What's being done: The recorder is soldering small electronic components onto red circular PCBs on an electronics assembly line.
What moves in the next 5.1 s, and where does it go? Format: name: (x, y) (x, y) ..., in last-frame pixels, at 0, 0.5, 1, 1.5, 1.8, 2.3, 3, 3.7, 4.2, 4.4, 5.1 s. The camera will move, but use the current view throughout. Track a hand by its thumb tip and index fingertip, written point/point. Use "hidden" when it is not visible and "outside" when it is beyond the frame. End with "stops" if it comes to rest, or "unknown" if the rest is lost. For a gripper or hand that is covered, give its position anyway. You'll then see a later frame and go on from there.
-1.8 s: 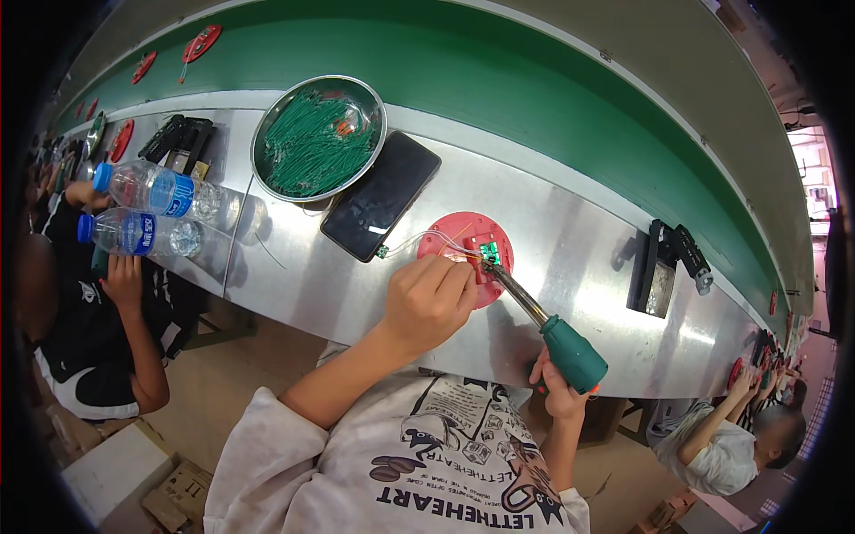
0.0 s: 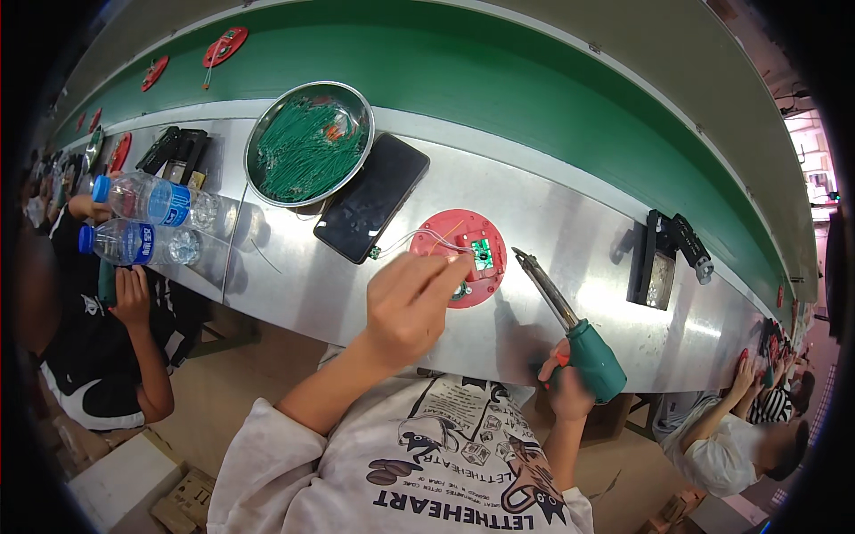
green soldering gun: (593, 358) (582, 351) (565, 355) (565, 357) (565, 356) (587, 356) (635, 359) (661, 376) stops
red disc with circuit board: (458, 258) (458, 258) (458, 258) (458, 258) (458, 258) (458, 258) (458, 258) (540, 112) (629, 128) stops
left hand: (442, 276)/(461, 249) (465, 277)/(473, 258) (456, 278)/(460, 270) (457, 282)/(458, 276) (456, 281)/(458, 275) (458, 281)/(457, 278) (458, 281)/(454, 280) (535, 197)/(584, 154) (509, 198)/(558, 166) (524, 187)/(602, 112) unknown
right hand: (563, 369)/(560, 347) (553, 362)/(554, 339) (535, 367)/(540, 351) (534, 369)/(538, 353) (536, 367)/(538, 353) (556, 370)/(557, 342) (615, 368)/(606, 348) (654, 376)/(644, 357) (654, 370)/(643, 351) stops

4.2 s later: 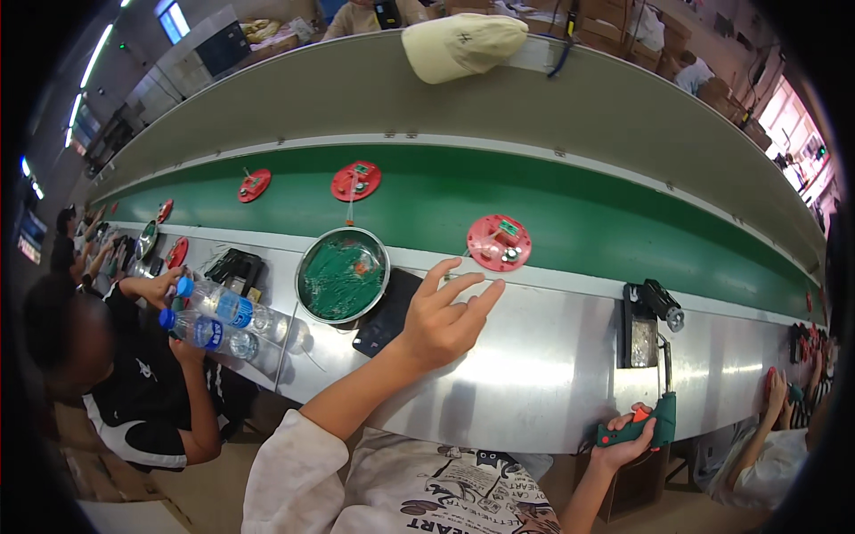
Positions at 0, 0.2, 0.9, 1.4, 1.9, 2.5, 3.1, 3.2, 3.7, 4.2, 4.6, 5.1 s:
green soldering gun: (663, 418) (664, 417) (662, 422) (661, 412) (660, 410) (660, 410) (666, 407) (665, 407) (665, 408) (666, 411) (584, 444) (551, 451)
red disc with circuit board: (355, 182) (355, 182) (355, 182) (355, 182) (416, 184) (454, 217) (476, 364) stops
left hand: (478, 307)/(502, 280) (474, 300)/(498, 246) (577, 488)/(606, 512) (475, 195)/(476, 177) (415, 186)/(407, 186) (437, 199)/(432, 205) (473, 359)/(473, 341) (460, 351)/(462, 324) (358, 286)/(359, 280) (374, 288)/(374, 283) (454, 380)/(461, 374) (462, 378)/(463, 372)
right hand: (655, 420)/(642, 407) (656, 418)/(642, 406) (654, 416)/(640, 406) (655, 414)/(638, 405) (654, 413)/(639, 405) (651, 413)/(637, 403) (658, 407)/(642, 398) (658, 408)/(642, 398) (656, 409)/(641, 400) (658, 411)/(642, 401) (559, 450)/(561, 431) (523, 460)/(530, 447)

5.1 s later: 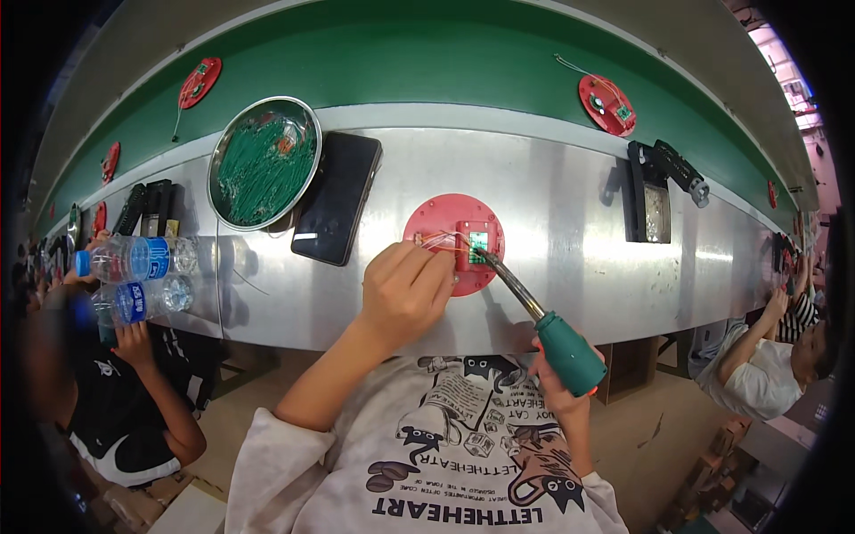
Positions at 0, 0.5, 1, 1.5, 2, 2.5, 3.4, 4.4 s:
green soldering gun: (566, 350) (566, 352) (567, 351) (592, 343) (587, 337) (578, 342) (570, 344) (582, 340)
right hand: (535, 364)/(540, 345) (535, 363)/(538, 347) (531, 364)/(542, 332) (562, 357)/(559, 325) (559, 352)/(557, 319) (548, 355)/(547, 328) (539, 357)/(539, 340) (554, 357)/(547, 334)

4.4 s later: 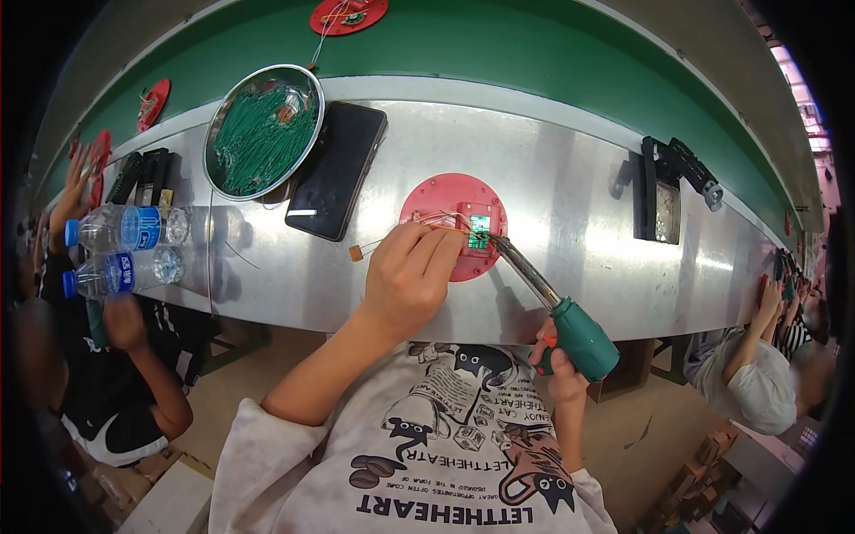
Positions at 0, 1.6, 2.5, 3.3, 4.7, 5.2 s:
green soldering gun: (583, 336) (601, 317) (655, 318) (654, 337) (639, 318) (593, 299)
red disc with circuit board: (453, 227) (453, 227) (471, 229) (539, 213) (630, 80) (630, 80)
red disc with circuit board: (349, 13) (349, 13) (349, 13) (349, 13) (474, 192) (463, 190)
left hand: (448, 257)/(456, 235) (448, 244)/(455, 236) (457, 265)/(463, 200) (501, 243)/(510, 203) (437, 192)/(441, 169) (463, 198)/(461, 189)
right hand: (552, 352)/(546, 328) (582, 335)/(563, 314) (636, 322)/(622, 304) (635, 333)/(631, 313) (612, 329)/(610, 298) (555, 312)/(556, 284)

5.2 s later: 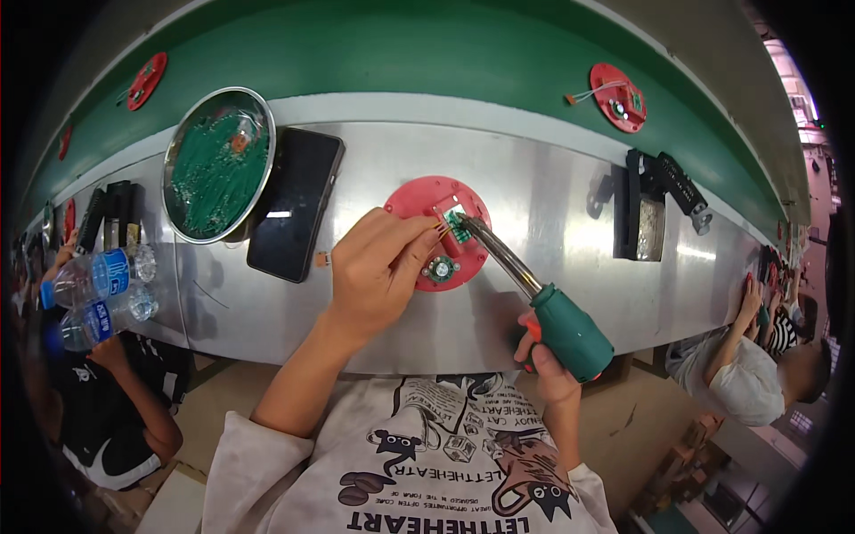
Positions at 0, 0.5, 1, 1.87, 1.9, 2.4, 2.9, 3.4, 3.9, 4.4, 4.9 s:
green soldering gun: (569, 330) (571, 338) (568, 340) (568, 339) (568, 338) (594, 335) (611, 333) (606, 314) (601, 314) stops
right hand: (529, 344)/(531, 313) (525, 348)/(529, 329) (527, 350)/(530, 333) (526, 353)/(529, 336) (527, 353)/(530, 335) (553, 353)/(548, 326) (578, 346)/(569, 321) (583, 328)/(569, 311) (579, 329)/(565, 310) stops

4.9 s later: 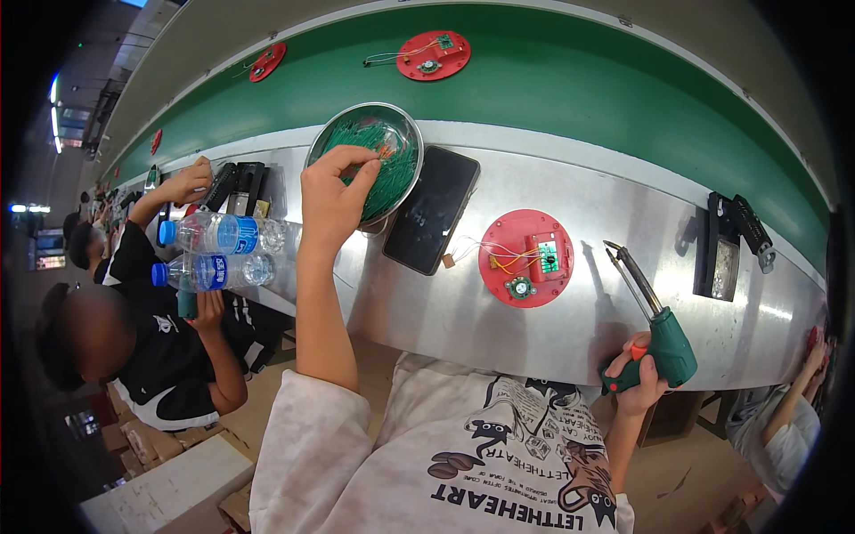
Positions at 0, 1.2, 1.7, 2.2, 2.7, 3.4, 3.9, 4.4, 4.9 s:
green soldering gun: (671, 346) (623, 363) (629, 359) (641, 362) (635, 363) (633, 360) (671, 359) (703, 348) (698, 349)
red disc with circuit board: (526, 258) (526, 258) (526, 258) (526, 258) (526, 258) (526, 258) (526, 258) (529, 253) (526, 82)
left hand: (372, 163)/(374, 157) (525, 268)/(525, 264) (526, 268)/(525, 262) (525, 271)/(525, 264) (525, 273)/(532, 263) (525, 274)/(533, 257) (525, 276)/(533, 258) (528, 275)/(529, 263) (575, 129)/(576, 88)
right hand: (648, 357)/(639, 341) (590, 371)/(593, 356) (596, 371)/(599, 345) (608, 374)/(611, 340) (601, 375)/(607, 345) (601, 373)/(606, 342) (642, 367)/(641, 340) (683, 357)/(675, 332) (682, 356)/(675, 333)

